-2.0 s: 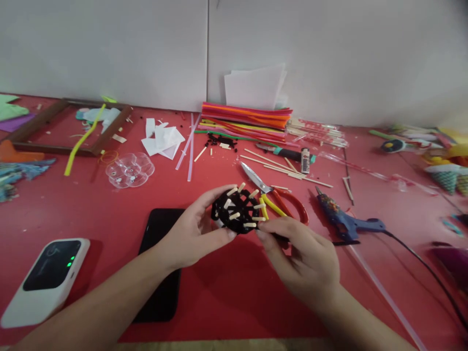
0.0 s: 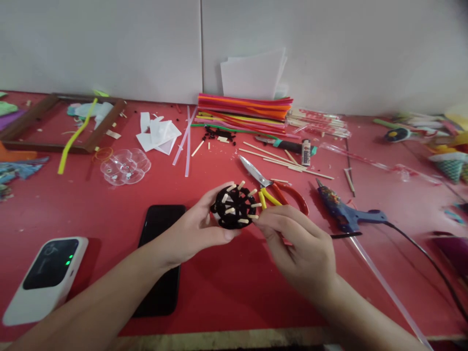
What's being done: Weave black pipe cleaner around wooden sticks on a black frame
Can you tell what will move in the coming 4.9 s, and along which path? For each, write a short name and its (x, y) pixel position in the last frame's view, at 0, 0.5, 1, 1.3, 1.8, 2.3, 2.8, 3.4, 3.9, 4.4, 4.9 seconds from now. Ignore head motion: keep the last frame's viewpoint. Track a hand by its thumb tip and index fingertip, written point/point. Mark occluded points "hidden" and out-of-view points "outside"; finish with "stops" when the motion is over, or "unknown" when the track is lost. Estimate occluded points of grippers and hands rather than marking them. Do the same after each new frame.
round black frame with wooden sticks: (234, 207) (232, 205) (231, 203) (235, 210) (236, 210) (229, 199) (231, 217) (247, 219) (244, 219) stops
black pipe cleaner: (289, 232) (282, 233) (288, 200) (276, 212) (278, 212) (271, 215) (286, 200) (275, 206) (275, 201) stops
left hand: (241, 234)/(234, 186) (233, 228)/(231, 186) (243, 229)/(231, 188) (244, 234)/(238, 192) (240, 232)/(235, 187) (243, 218)/(228, 190) (244, 236)/(228, 203) (243, 255)/(245, 203) (243, 252)/(243, 205) stops
right hand: (267, 221)/(252, 226) (261, 223)/(256, 226) (278, 221)/(264, 211) (263, 225)/(254, 222) (266, 228)/(258, 226) (273, 223)/(272, 212) (272, 224)/(264, 210) (274, 216)/(262, 201) (267, 222)/(259, 210) (265, 228)/(260, 210) (264, 226)/(261, 210)

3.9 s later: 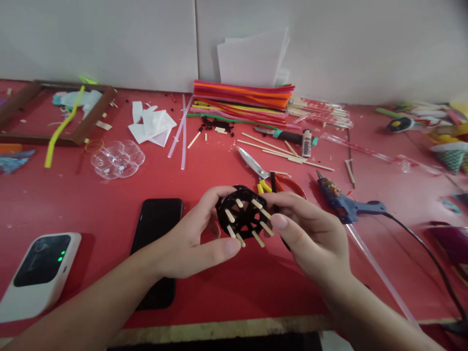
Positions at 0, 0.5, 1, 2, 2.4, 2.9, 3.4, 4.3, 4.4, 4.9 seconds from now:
round black frame with wooden sticks: (242, 212) (242, 213) (241, 212) (241, 211) (245, 210) (230, 194) stops
black pipe cleaner: (275, 193) (276, 196) (275, 194) (274, 195) (280, 222) (274, 197) (282, 232) (279, 236) stops
left hand: (242, 246)/(241, 197) (241, 244)/(243, 199) (242, 244)/(240, 197) (232, 212)/(238, 197) (251, 252)/(240, 190) (240, 208)/(230, 185) (244, 217)/(229, 186) (236, 211)/(227, 179) (237, 211)/(227, 180) (242, 216)/(231, 177)
right hand: (266, 214)/(258, 202) (264, 221)/(259, 203) (263, 219)/(260, 202) (258, 222)/(254, 202) (277, 204)/(265, 193) (274, 206)/(274, 195) (262, 214)/(250, 217) (257, 217)/(246, 220) stops

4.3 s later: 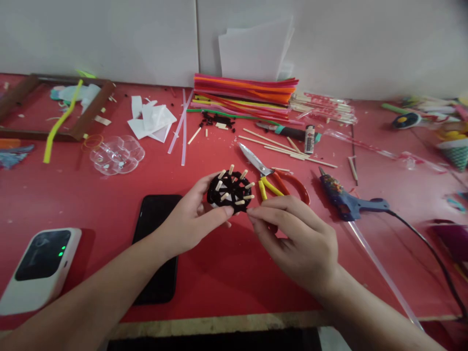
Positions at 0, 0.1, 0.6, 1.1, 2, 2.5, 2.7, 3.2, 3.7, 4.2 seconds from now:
round black frame with wooden sticks: (230, 192) (231, 192) (233, 192) (235, 197) (234, 197) (235, 202) (234, 202) (234, 200) (234, 197) (224, 184)
left hand: (237, 208)/(228, 175) (238, 208)/(228, 176) (243, 213)/(232, 174) (240, 205)/(235, 181) (240, 209)/(232, 181) (237, 209)/(234, 190) (237, 206)/(236, 189) (237, 208)/(235, 186) (236, 210)/(232, 180) (232, 204)/(217, 163)
right hand: (258, 214)/(247, 217) (259, 213)/(247, 216) (258, 214)/(246, 215) (256, 214)/(248, 215) (254, 221)/(268, 217) (256, 224)/(259, 217) (257, 220)/(256, 216) (257, 220)/(259, 210) (257, 221)/(264, 202) (258, 213)/(255, 216)

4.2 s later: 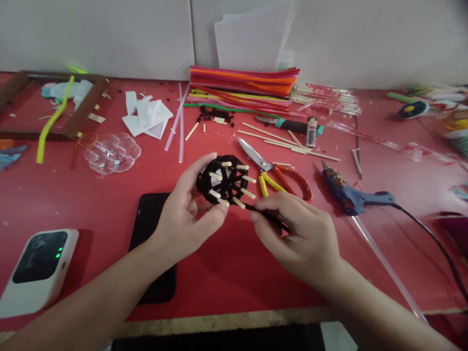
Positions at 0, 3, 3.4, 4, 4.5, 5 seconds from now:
round black frame with wooden sticks: (223, 180) (212, 175) (213, 177) stops
black pipe cleaner: (284, 226) (379, 294) stops
blue hot glue gun: (349, 196) (328, 229) (310, 246) (306, 243) (309, 243) (314, 240)
left hand: (231, 201)/(215, 159) (230, 195)/(197, 155) (232, 200)/(199, 157) (232, 203)/(206, 163) stops
right hand: (258, 210)/(256, 213) (290, 224)/(287, 217) (286, 244)/(277, 223) (286, 239)/(277, 224) (286, 237)/(282, 227) (292, 233)/(287, 227)

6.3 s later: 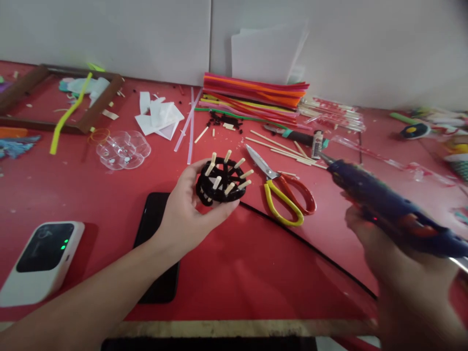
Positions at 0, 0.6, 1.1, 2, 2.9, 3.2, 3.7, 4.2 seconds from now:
round black frame with wooden sticks: (221, 181) (221, 178) (224, 176) (232, 182) (237, 188) stops
black pipe cleaner: (313, 247) (313, 247) (313, 247) (290, 220) (288, 222) (286, 226) (285, 220) (284, 221)
blue hot glue gun: (388, 207) (350, 196) (349, 194) (347, 198) stops
left hand: (240, 199)/(215, 165) (235, 193)/(209, 169) (236, 195)/(212, 163) (242, 213)/(226, 168) (245, 207)/(232, 172) (241, 213)/(230, 171) (242, 215)/(233, 171) (242, 206)/(234, 172)
right hand: (344, 216)/(350, 204) (363, 196)/(344, 190) (343, 185)/(340, 185) (264, 207)/(259, 210) (259, 209)/(258, 213) (263, 211)/(259, 215) (263, 210)/(259, 212) (261, 211)/(257, 215)

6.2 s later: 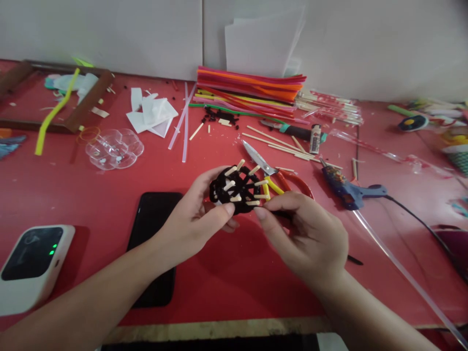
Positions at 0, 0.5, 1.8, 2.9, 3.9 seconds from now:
left hand: (236, 204)/(230, 173) (236, 208)/(231, 172) (252, 218)/(237, 173) (241, 211)/(231, 173) (239, 211)/(232, 176)
right hand: (260, 209)/(267, 216) (257, 210)/(260, 215) (255, 212)/(262, 217) (255, 214)/(260, 219) (257, 217)/(261, 224)

